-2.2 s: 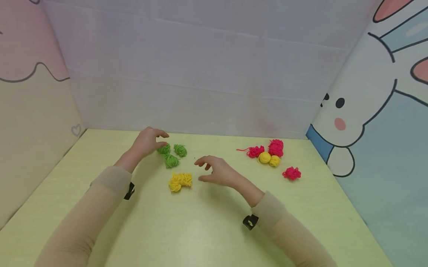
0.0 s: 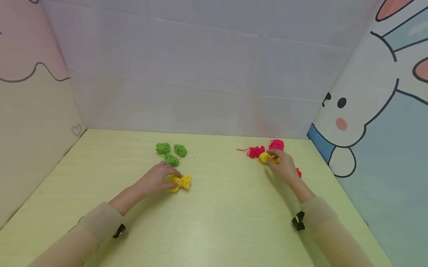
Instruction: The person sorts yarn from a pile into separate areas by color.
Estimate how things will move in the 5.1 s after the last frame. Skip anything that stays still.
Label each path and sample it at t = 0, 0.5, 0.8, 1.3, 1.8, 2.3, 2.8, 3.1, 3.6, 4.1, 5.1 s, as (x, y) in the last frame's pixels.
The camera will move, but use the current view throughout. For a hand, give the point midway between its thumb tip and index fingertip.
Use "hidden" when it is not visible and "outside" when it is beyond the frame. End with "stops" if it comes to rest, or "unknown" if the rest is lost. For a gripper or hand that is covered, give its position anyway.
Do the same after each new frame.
smooth yellow yarn ball: (265, 158) (265, 157) (264, 157) (263, 158) (264, 157) (262, 154) (253, 151) (246, 154) (234, 158) (218, 166) (200, 181)
right hand: (266, 156) (266, 155) (263, 155) (261, 157) (262, 156) (260, 153) (250, 151) (243, 155) (230, 158) (214, 166) (196, 182)

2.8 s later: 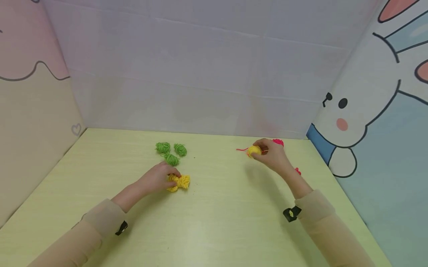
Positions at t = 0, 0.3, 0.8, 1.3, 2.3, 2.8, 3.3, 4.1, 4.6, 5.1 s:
smooth yellow yarn ball: (254, 151) (247, 155) (235, 158) (219, 166) (200, 182) stops
right hand: (251, 151) (244, 155) (231, 158) (215, 166) (196, 182) (196, 183) (206, 177) (237, 166) (257, 160) (269, 161)

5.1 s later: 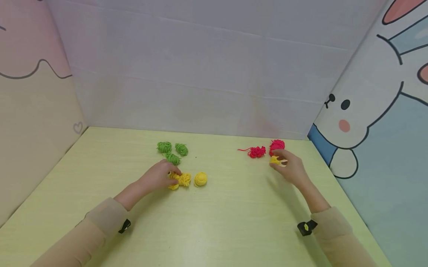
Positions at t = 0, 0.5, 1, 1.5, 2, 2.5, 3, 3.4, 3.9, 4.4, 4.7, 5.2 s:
yellow yarn ball: (275, 161) (276, 160) (276, 160) (275, 160) (275, 160) (272, 158) (266, 157) (261, 157) (251, 160) (235, 167) (223, 174) (206, 182)
right hand: (271, 159) (275, 160) (274, 159) (274, 160) (273, 160) (270, 158) (264, 157) (258, 157) (248, 161) (233, 169) (222, 175) (204, 183)

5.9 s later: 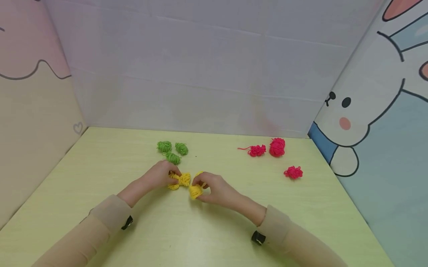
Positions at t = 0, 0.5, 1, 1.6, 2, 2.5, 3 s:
yellow yarn ball: (195, 191) (193, 199) stops
right hand: (193, 193) (191, 200) (191, 201) (199, 192) (210, 182) (231, 163) (247, 155)

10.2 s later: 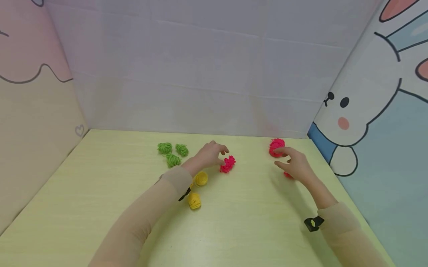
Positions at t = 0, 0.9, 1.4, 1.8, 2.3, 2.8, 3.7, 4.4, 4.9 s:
small red yarn bundle: (288, 175) (292, 172) (294, 173) (293, 173) (285, 168) (271, 166) (238, 172) (231, 176) (230, 177)
right hand: (274, 157) (291, 168) (290, 171) (289, 171) (282, 166) (269, 165) (238, 171) (231, 175) (232, 174)

